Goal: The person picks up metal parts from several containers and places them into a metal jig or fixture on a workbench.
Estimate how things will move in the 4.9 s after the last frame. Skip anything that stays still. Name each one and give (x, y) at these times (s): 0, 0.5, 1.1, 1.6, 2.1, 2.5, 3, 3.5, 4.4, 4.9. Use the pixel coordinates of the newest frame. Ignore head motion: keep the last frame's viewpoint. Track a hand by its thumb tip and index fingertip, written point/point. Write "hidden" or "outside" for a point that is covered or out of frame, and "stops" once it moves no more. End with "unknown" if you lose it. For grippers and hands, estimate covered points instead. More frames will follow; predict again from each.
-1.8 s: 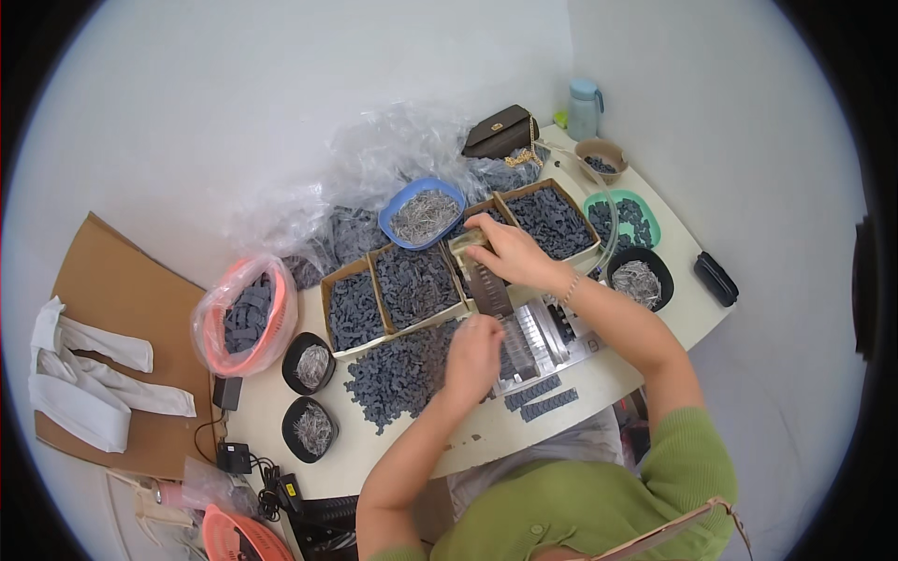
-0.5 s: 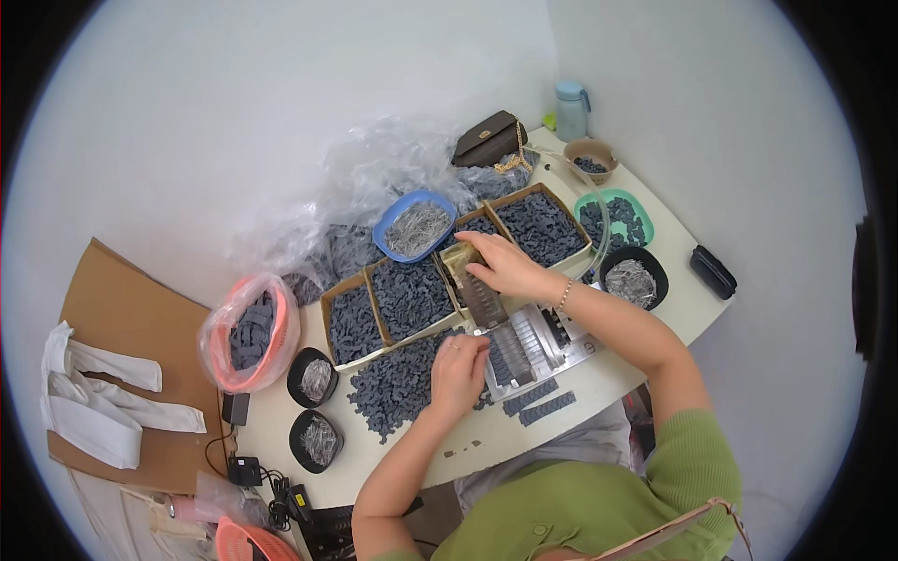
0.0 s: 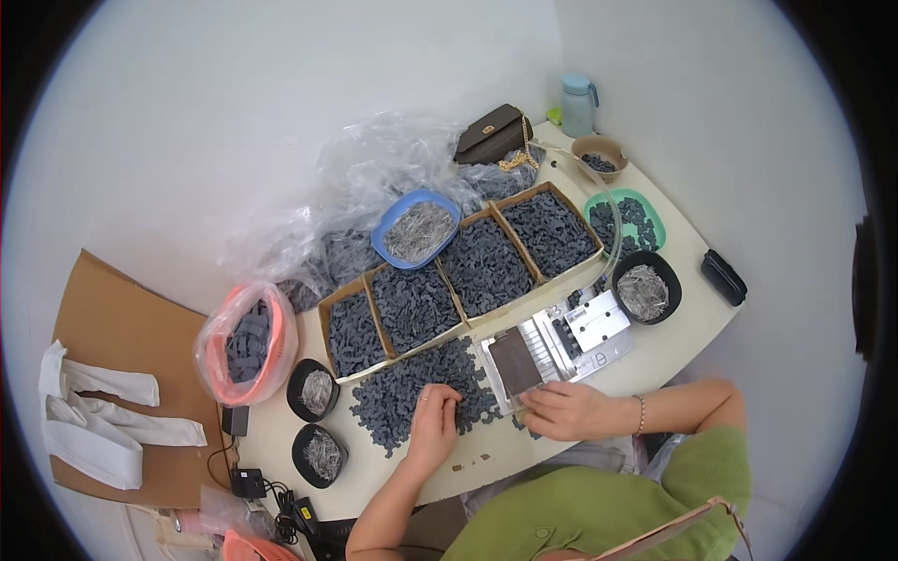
hinged metal jig lid: (516, 365) (516, 364) (481, 293) stops
gray linked watch band section: (523, 368) (523, 368) (523, 368) (520, 368) (508, 376) (246, 339) hidden hidden hidden hidden
left hand: (452, 398)/(455, 395) (461, 395)/(458, 388) (505, 351)/(507, 342) (515, 392)/(512, 366) (510, 393)/(509, 391) (272, 334)/(268, 331) (353, 323)/(356, 318) (519, 394)/(521, 380) (421, 307)/(424, 301) (444, 313)/(445, 303)
right hand: (542, 419)/(531, 411) (540, 394)/(529, 387) (523, 260)/(509, 232) (563, 238)/(562, 234) (552, 228)/(551, 229) (541, 319)/(523, 308) (521, 370)/(522, 360) (531, 365)/(519, 359) (534, 406)/(523, 397) (512, 271)/(507, 272)

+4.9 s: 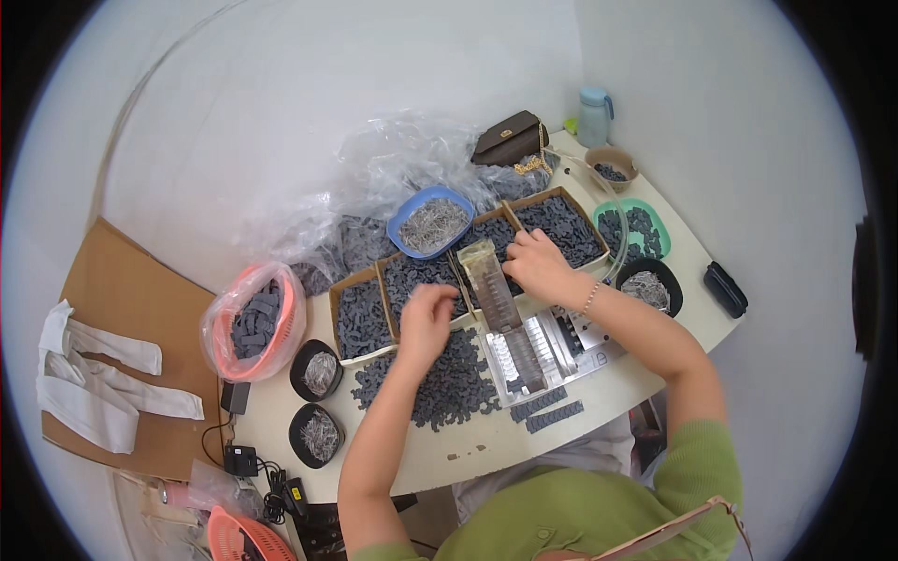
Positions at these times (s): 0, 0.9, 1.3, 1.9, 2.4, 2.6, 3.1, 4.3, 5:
left hand: (450, 306)/(452, 297) (445, 387)/(444, 376) (463, 360)/(464, 349) (434, 301)/(432, 300) (474, 362)/(477, 361) (465, 370)/(473, 363) (503, 387)/(508, 374) (454, 380)/(454, 375) (448, 374)/(451, 364)
right hand: (519, 271)/(514, 272) (521, 384)/(520, 375) (516, 380)/(517, 367) (513, 336)/(511, 330) (523, 383)/(517, 379) (523, 386)/(522, 381) (528, 364)/(516, 359) (491, 371)/(479, 367) (482, 372)/(477, 369)

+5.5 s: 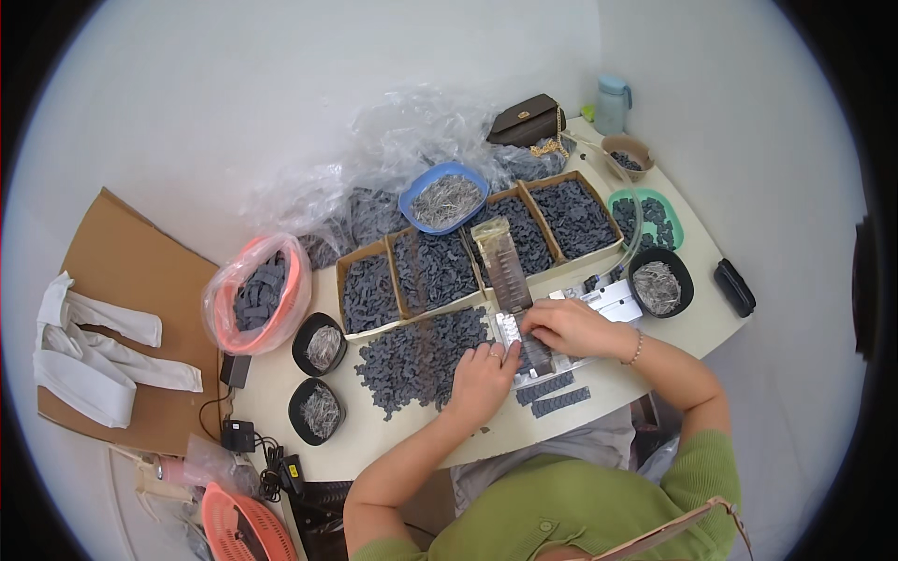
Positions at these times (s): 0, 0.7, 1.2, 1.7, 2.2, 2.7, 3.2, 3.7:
left hand: (513, 364)/(514, 350) (445, 344)/(444, 339) (458, 352)/(456, 344) (492, 339)/(491, 334) (510, 337)/(510, 329) (461, 339)/(462, 332) (494, 324)/(492, 320) (513, 350)/(513, 324)
right hand: (537, 337)/(529, 330) (529, 358)/(524, 350) (482, 339)/(476, 333) (523, 348)/(515, 340) (562, 295)/(554, 287) (654, 239)/(650, 228) (627, 237)/(625, 230) (528, 321)/(526, 313)

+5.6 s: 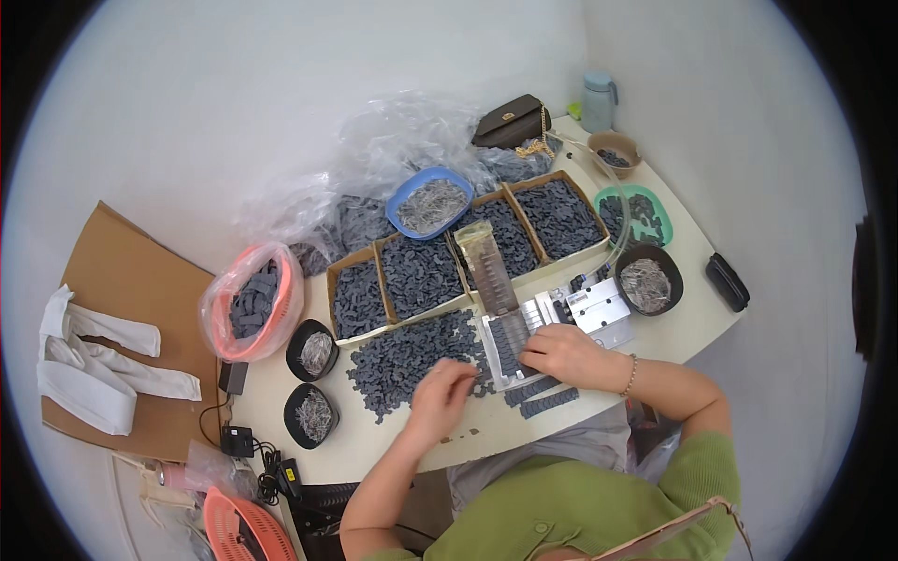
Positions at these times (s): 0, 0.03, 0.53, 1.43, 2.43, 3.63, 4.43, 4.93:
left hand: (466, 380)/(469, 373) (478, 379)/(481, 371) (512, 366)/(515, 355) (314, 360)/(317, 354) (516, 369)/(525, 352) (525, 368)/(509, 322) (522, 398)/(503, 348) (495, 361)/(472, 320)
right hand: (538, 366)/(527, 358) (539, 366)/(528, 359) (550, 374)/(536, 359) (443, 225)/(443, 215) (506, 295)/(507, 289) (534, 354)/(521, 325) (549, 356)/(530, 347) (488, 259)/(485, 215)

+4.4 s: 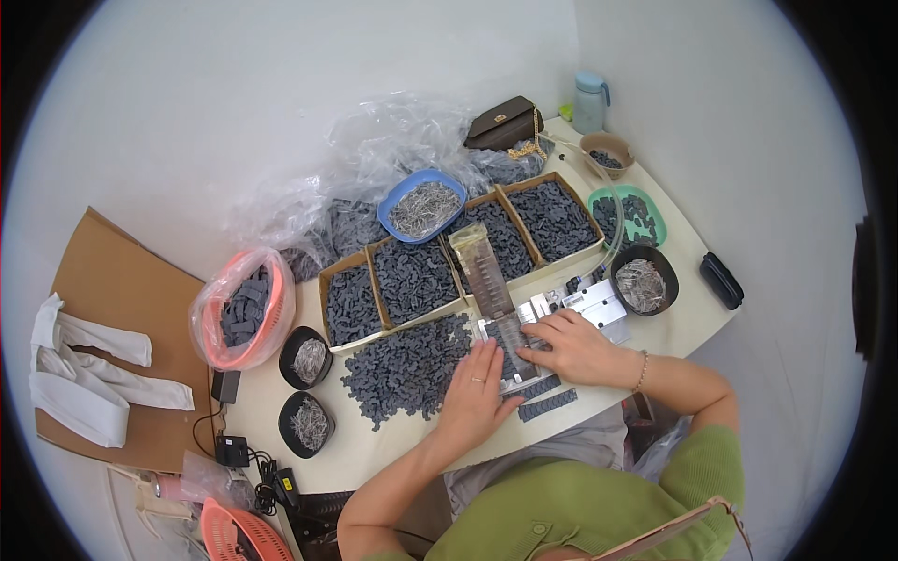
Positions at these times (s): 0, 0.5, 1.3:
hinged metal jig lid: (481, 272) (488, 279) (511, 344)
left hand: (519, 400)/(499, 351) (490, 365)/(466, 324) (472, 382)/(469, 361)
right hand: (545, 358)/(525, 350) (482, 262)/(479, 218) (538, 398)/(517, 393)

